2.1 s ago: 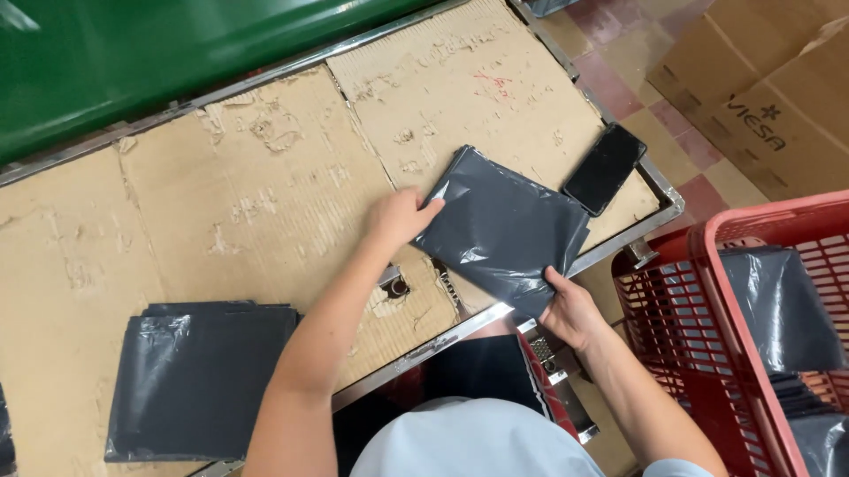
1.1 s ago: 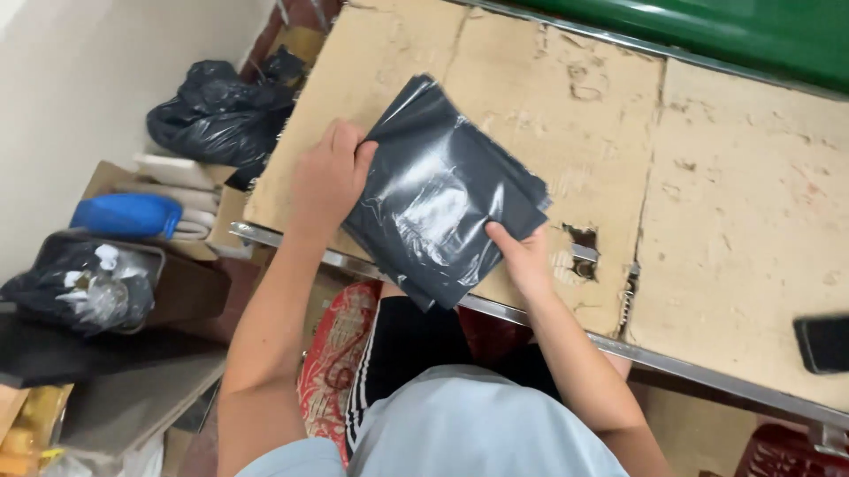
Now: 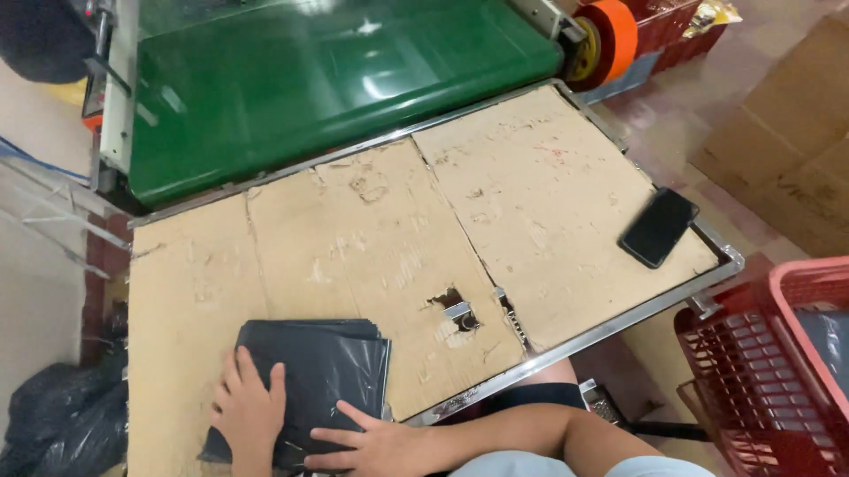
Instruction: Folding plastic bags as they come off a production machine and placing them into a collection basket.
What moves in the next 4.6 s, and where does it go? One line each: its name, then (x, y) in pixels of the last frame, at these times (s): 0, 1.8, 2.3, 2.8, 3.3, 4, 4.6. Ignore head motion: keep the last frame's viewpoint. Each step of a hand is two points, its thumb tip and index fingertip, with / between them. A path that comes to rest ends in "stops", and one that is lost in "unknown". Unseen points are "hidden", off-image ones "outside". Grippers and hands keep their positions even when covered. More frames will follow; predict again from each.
folded dark gray plastic bag: (308, 391) outside outside outside outside (828, 342) hidden
stack of folded dark gray plastic bags: (312, 387) outside outside outside outside hidden hidden
left hand: (277, 366)/(237, 350) (347, 322)/(345, 322) (353, 325)/(351, 324) (356, 323)/(353, 321) (361, 319)/(362, 323) (341, 278)/(339, 274) (277, 181)/(292, 182)
right hand: outside outside outside outside (781, 350)/(822, 318) (533, 225)/(529, 206) (453, 132)/(450, 143)

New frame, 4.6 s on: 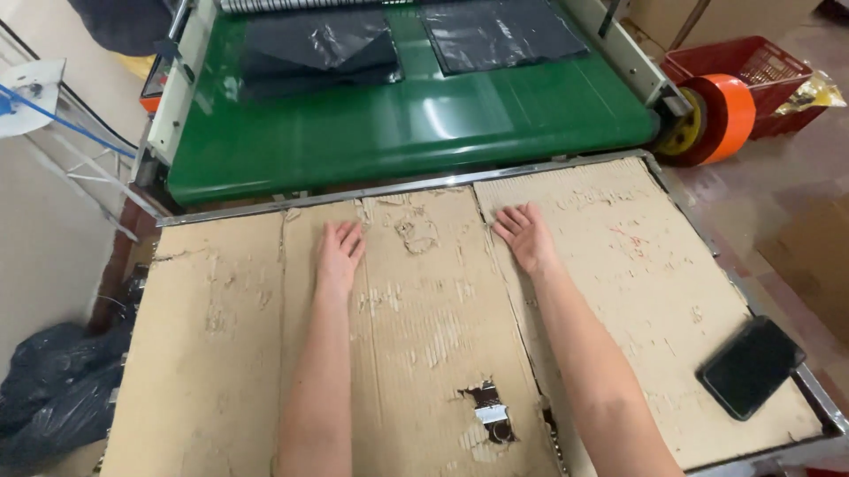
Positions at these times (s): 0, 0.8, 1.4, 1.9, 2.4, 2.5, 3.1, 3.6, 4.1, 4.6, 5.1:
long dark gray plastic bag: (318, 50) (329, 163) hidden hidden outside outside (328, 340) (332, 406) (327, 409) (324, 390) (332, 385)
crumpled long dark gray plastic bag: (501, 32) (501, 32) (559, 151) (554, 222) (552, 253) stops
left hand: (327, 220)/(342, 219) (326, 271)/(322, 291) unknown
right hand: (529, 202)/(520, 207) (527, 226)/(529, 228) (524, 219)/(531, 202) (534, 333)/(541, 331) outside outside (448, 327)/(462, 305) (469, 391)/(473, 380) (438, 332)/(436, 314) (385, 256)/(396, 216) (376, 251)/(378, 237)

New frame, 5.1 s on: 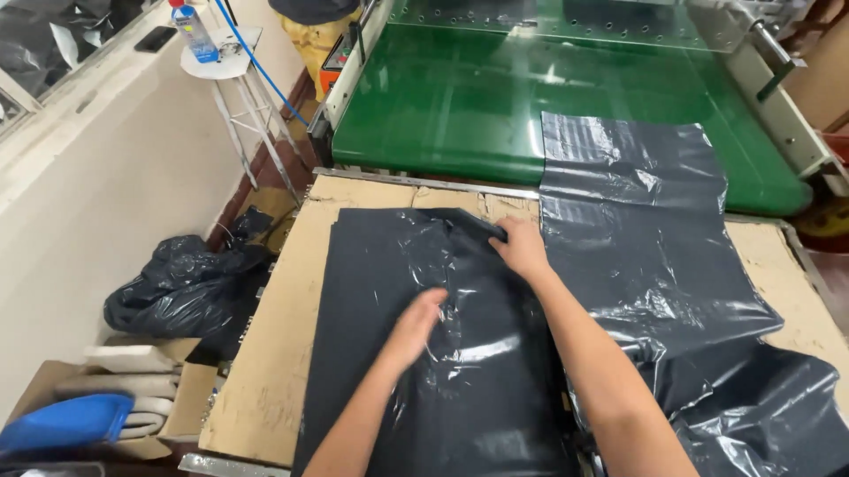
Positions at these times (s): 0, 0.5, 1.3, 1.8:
long dark gray plastic bag: (424, 344) (432, 395) (429, 409) (434, 402)
left hand: (428, 300)/(443, 291) (300, 307)/(333, 312) (343, 354)/(318, 326) (384, 440)/(366, 378)
right hand: (493, 240)/(497, 229) (549, 396)/(531, 388) (510, 462)/(509, 411) (496, 360)/(510, 320)

